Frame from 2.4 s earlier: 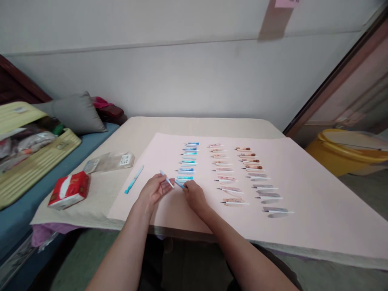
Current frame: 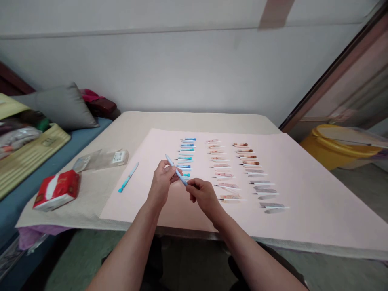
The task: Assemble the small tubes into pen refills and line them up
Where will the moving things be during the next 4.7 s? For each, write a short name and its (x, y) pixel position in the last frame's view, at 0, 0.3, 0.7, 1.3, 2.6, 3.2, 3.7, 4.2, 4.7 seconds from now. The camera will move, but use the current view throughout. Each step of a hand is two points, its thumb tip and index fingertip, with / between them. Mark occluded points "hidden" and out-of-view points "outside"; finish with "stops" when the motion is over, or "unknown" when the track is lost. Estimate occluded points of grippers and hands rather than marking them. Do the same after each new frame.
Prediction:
light blue pen tip with refill: (170, 161) (171, 161) (174, 162) (171, 164) (171, 166) (172, 164) (179, 169) (178, 169) (181, 170)
blue pen barrel: (182, 178) (182, 179) (185, 177) (182, 179) (181, 180) (185, 185) (187, 180) (187, 181) (191, 187)
left hand: (177, 166)/(175, 165) (177, 167)/(175, 166) (180, 168)/(180, 168) (176, 167)/(176, 165) (175, 166)/(172, 162) (177, 167)/(178, 167) (183, 171)/(186, 171) (184, 171)/(184, 177) (185, 171)/(187, 177)

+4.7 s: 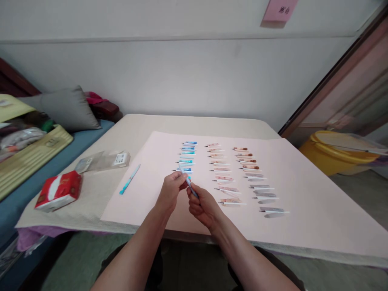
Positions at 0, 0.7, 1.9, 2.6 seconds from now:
light blue pen tip with refill: (183, 173) (184, 173) (143, 168) (142, 172)
blue pen barrel: (192, 189) (196, 193) (133, 180) (130, 187)
left hand: (187, 174)/(189, 180) (189, 174)/(190, 179) (139, 174)/(140, 174) (151, 181)/(152, 176)
right hand: (191, 183)/(190, 192) (203, 179)/(197, 185) (203, 180)/(200, 184) (200, 182)/(198, 185)

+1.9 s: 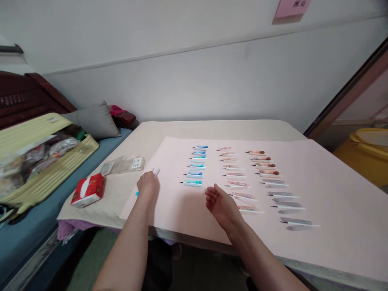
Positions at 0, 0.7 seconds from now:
left hand: (153, 177)/(154, 177) (163, 184)/(165, 179)

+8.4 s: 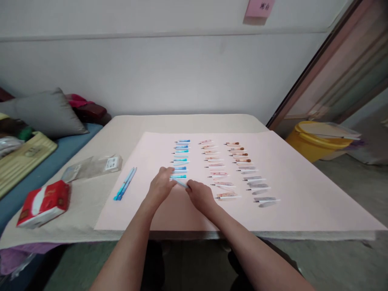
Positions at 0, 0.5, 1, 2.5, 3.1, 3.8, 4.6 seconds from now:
pale turquoise pen tip: (173, 177) (167, 172) (156, 174) (177, 177) (163, 173) (153, 170) (161, 170)
white pen refill: (181, 182) (181, 182) (181, 182) (182, 183) (177, 180) (174, 180) (172, 178)
left hand: (174, 180)/(175, 174) (169, 170)/(169, 172) (152, 173)/(154, 170) (178, 176)/(179, 176) (160, 171)/(161, 170) (151, 170)/(150, 168) (161, 168)/(161, 168)
right hand: (189, 188)/(188, 188) (186, 182)/(185, 182) (190, 183)/(185, 179) (187, 184)/(188, 188) (190, 183)/(186, 180) (186, 184)/(185, 185) (187, 184)/(185, 189)

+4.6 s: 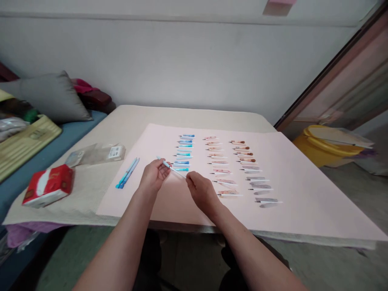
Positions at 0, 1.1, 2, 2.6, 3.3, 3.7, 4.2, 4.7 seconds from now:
pale turquoise pen tip: (164, 162) (179, 171) (152, 162) (157, 160) (166, 156) stops
white pen refill: (175, 171) (184, 173) (159, 163) (167, 165) hidden hidden hidden hidden
left hand: (164, 160)/(164, 160) (178, 167)/(177, 167) (154, 161)/(153, 160) (161, 158)/(160, 160) (172, 158)/(171, 161) (173, 158)/(173, 160) (173, 160)/(172, 159) (172, 160)/(171, 157)
right hand: (190, 178)/(187, 183) (188, 174)/(191, 179) (182, 176)/(180, 177) (186, 177)/(183, 179) (184, 179)/(184, 182) (181, 179)/(182, 180) (180, 180)/(181, 184) (180, 180)/(181, 184)

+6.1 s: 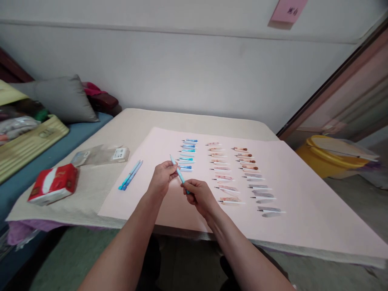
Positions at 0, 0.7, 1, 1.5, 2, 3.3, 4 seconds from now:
pale turquoise pen tip: (173, 161) (164, 161) (168, 162) (169, 162) (141, 169) stops
turquoise pen barrel: (182, 180) (169, 181) (174, 180) (173, 183) (132, 182) (133, 186) (129, 185)
left hand: (179, 165)/(179, 164) (169, 162)/(167, 162) (172, 164)/(171, 164) (172, 164)/(172, 164) (154, 168)/(154, 165) (155, 174)/(151, 172) (148, 179)/(147, 175)
right hand: (184, 183)/(184, 186) (182, 185)/(181, 185) (176, 192)/(173, 183) (176, 190)/(175, 181) (179, 190)/(176, 187) (178, 191)/(175, 190) (178, 192)/(175, 191)

